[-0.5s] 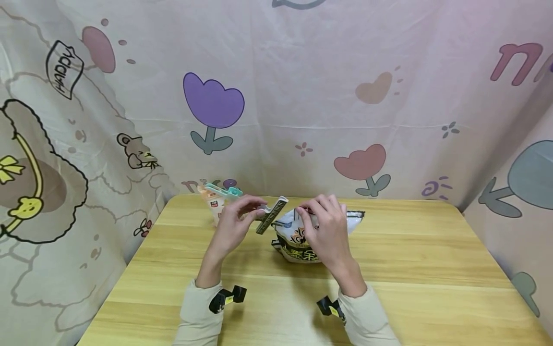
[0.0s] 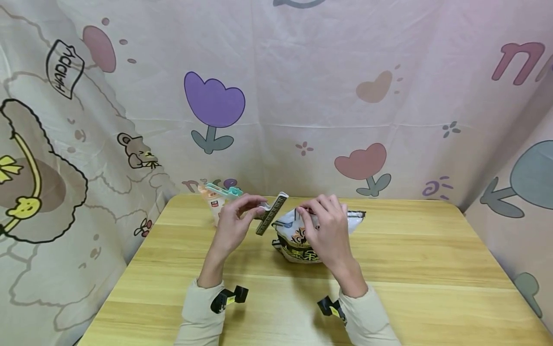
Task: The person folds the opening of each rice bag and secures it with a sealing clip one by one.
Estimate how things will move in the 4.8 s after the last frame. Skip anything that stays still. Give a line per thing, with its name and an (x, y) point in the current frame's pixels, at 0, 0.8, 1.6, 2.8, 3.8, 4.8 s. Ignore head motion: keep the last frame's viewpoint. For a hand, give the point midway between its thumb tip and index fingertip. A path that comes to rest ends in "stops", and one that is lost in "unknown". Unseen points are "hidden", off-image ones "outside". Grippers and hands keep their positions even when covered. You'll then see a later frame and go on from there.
dark brown sealing clip: (272, 212) (276, 214) (280, 215) (286, 215) (290, 215) (293, 212)
left hand: (258, 206) (262, 207) (268, 208) (275, 209) (279, 209) (301, 209)
right hand: (294, 210) (294, 210) (294, 212) (321, 215) stops

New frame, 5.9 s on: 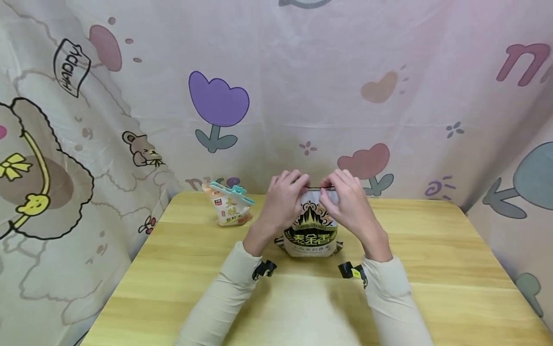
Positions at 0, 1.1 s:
white rice bag with black and gold label: (310, 224) (293, 197)
dark brown sealing clip: (311, 189) (293, 164)
left hand: (303, 189) (283, 162)
right hand: (318, 190) (296, 163)

